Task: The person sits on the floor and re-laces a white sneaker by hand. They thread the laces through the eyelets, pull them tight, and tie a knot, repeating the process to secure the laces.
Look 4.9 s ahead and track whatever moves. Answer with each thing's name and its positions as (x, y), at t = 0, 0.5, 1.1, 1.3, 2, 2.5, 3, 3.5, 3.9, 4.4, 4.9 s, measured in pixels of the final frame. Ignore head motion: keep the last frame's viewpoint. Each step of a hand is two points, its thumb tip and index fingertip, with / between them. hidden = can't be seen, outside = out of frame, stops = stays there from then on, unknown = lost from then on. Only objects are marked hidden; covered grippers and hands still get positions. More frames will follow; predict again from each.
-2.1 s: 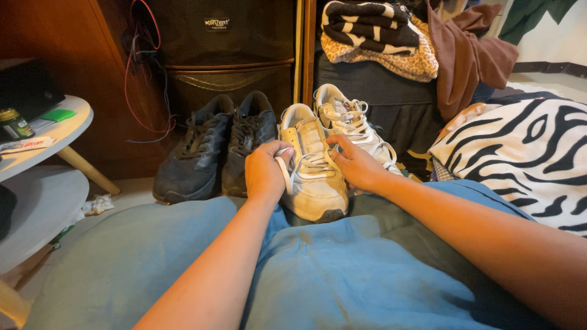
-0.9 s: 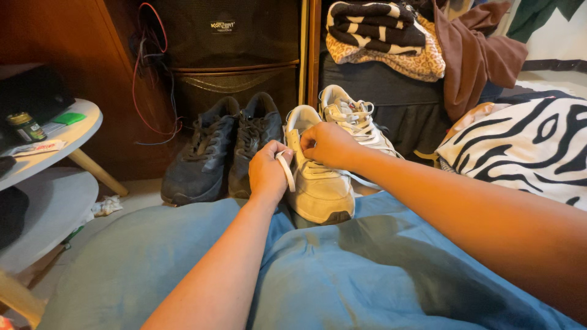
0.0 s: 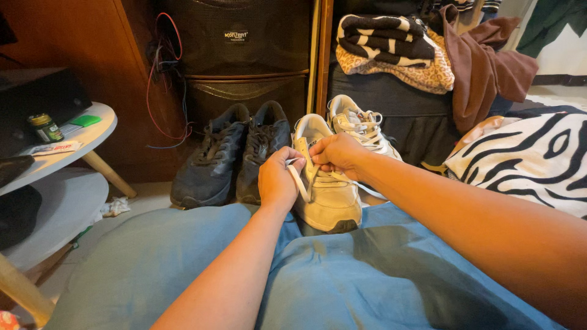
white shoelace: (299, 182) (307, 178) (308, 177) (310, 174) (309, 174) (312, 167) (310, 171) (309, 169) (306, 167) (307, 168) (307, 173)

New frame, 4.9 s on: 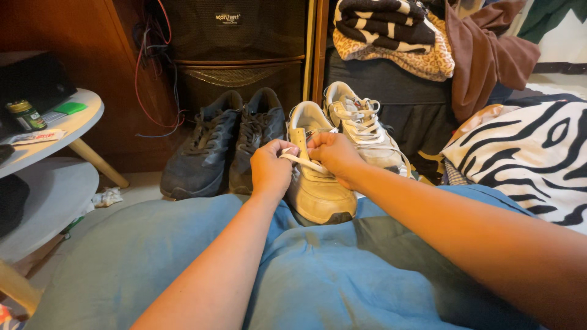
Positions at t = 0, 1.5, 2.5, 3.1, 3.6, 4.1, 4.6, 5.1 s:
white shoelace: (304, 163) (307, 180) (307, 178) (305, 178) (309, 179) stops
right hand: (307, 152)/(306, 150) (297, 158)/(298, 151) (297, 157)/(299, 161) (295, 154)/(298, 156) (305, 162)/(304, 164) (303, 156)/(307, 167) (300, 155)/(303, 165) (300, 160)/(304, 168)

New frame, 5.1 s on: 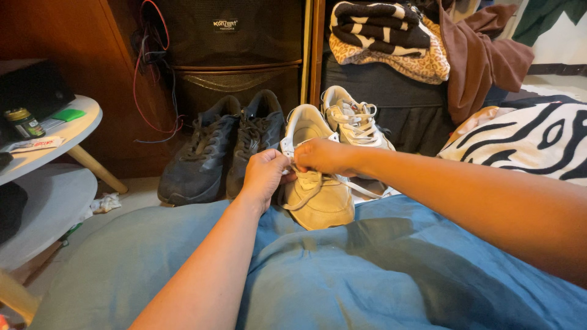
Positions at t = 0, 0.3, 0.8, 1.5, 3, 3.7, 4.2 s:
white shoelace: (307, 182) (303, 185) (305, 182) (302, 184) (309, 174) (327, 176) (327, 178)
left hand: (289, 159)/(290, 165) (288, 156)/(288, 164) (287, 162)/(288, 165) (289, 158)/(290, 162) (292, 159)/(289, 168) (319, 180)/(328, 169) (320, 184)/(320, 176)
right hand: (297, 166)/(302, 173) (297, 166)/(300, 166) (300, 165)/(302, 173) (298, 161)/(303, 169) (350, 132)/(347, 134) (343, 162)/(340, 157) (337, 162)/(333, 155)

